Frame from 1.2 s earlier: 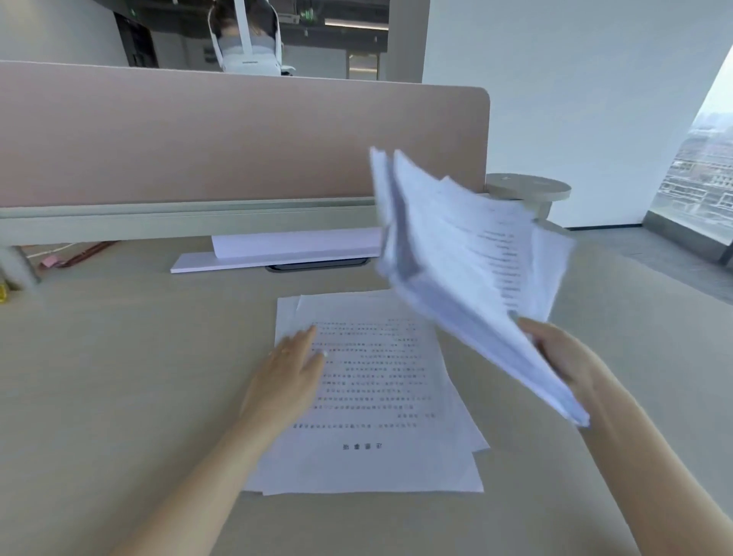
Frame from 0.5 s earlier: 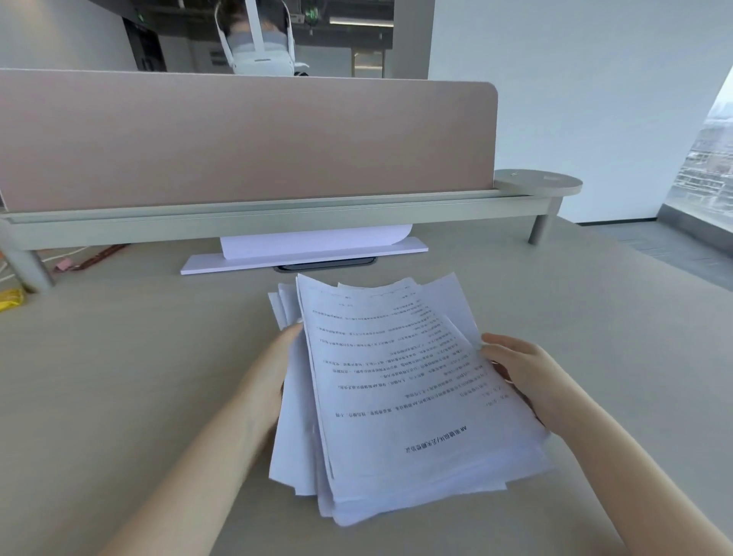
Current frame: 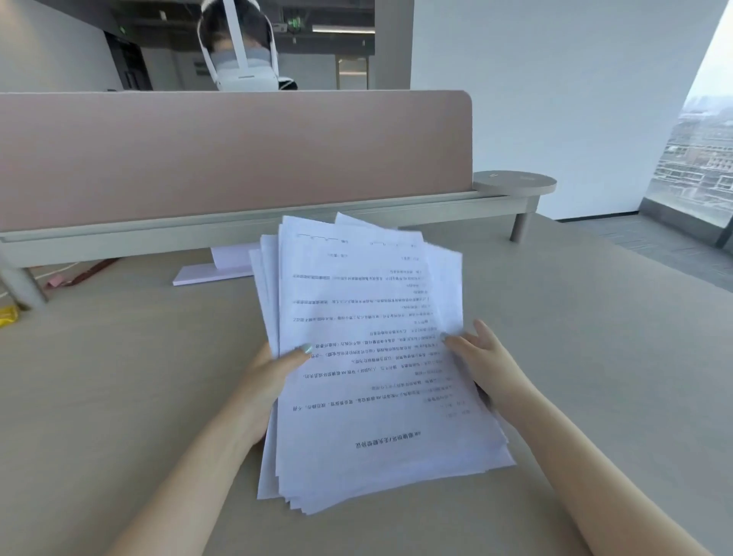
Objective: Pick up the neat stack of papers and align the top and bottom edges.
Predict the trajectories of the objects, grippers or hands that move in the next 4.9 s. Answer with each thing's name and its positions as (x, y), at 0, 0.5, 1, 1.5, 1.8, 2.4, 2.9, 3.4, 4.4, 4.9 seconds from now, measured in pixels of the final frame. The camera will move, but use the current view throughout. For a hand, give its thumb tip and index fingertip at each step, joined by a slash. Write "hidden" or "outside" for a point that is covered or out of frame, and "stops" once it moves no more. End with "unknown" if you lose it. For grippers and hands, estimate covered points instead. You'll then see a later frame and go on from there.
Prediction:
stack of printed white papers: (376, 361) (420, 170) (399, 235) (394, 253) (401, 186) (405, 245) (413, 251) (421, 251) (436, 206) (426, 258)
left hand: (314, 344)/(313, 326) (328, 199)/(332, 175) (325, 208)/(323, 212) (330, 223)/(303, 213) (329, 184)/(318, 162) (343, 177)/(347, 200) (359, 247)/(371, 250) (357, 208)/(358, 203) (351, 164)/(372, 179) (360, 171)/(379, 179)
right hand: (436, 331)/(444, 323) (484, 184)/(468, 183) (455, 197)/(463, 196) (453, 220)/(453, 220) (453, 179)/(449, 181) (461, 184)/(461, 198) (457, 258)/(449, 270) (491, 226)/(468, 229) (499, 198)/(480, 200) (470, 296)/(452, 291)

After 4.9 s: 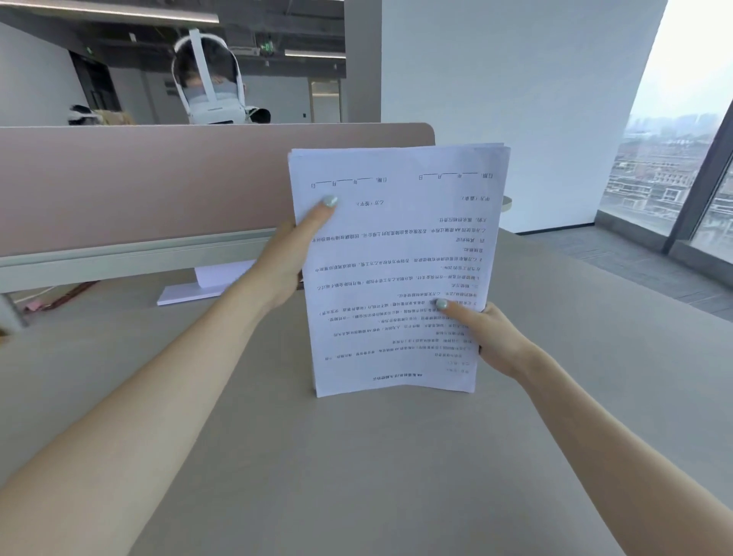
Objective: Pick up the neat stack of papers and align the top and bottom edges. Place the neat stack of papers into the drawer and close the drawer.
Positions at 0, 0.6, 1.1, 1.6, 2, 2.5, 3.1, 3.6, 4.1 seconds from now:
stack of printed white papers: (397, 272) (400, 275) (570, 317) outside outside outside outside outside outside
left hand: (339, 200)/(355, 206) (351, 197)/(360, 192) (452, 227)/(460, 225) outside outside outside outside outside outside
right hand: (436, 303)/(421, 299) (434, 329)/(424, 321) outside/(682, 323) outside outside outside outside outside outside

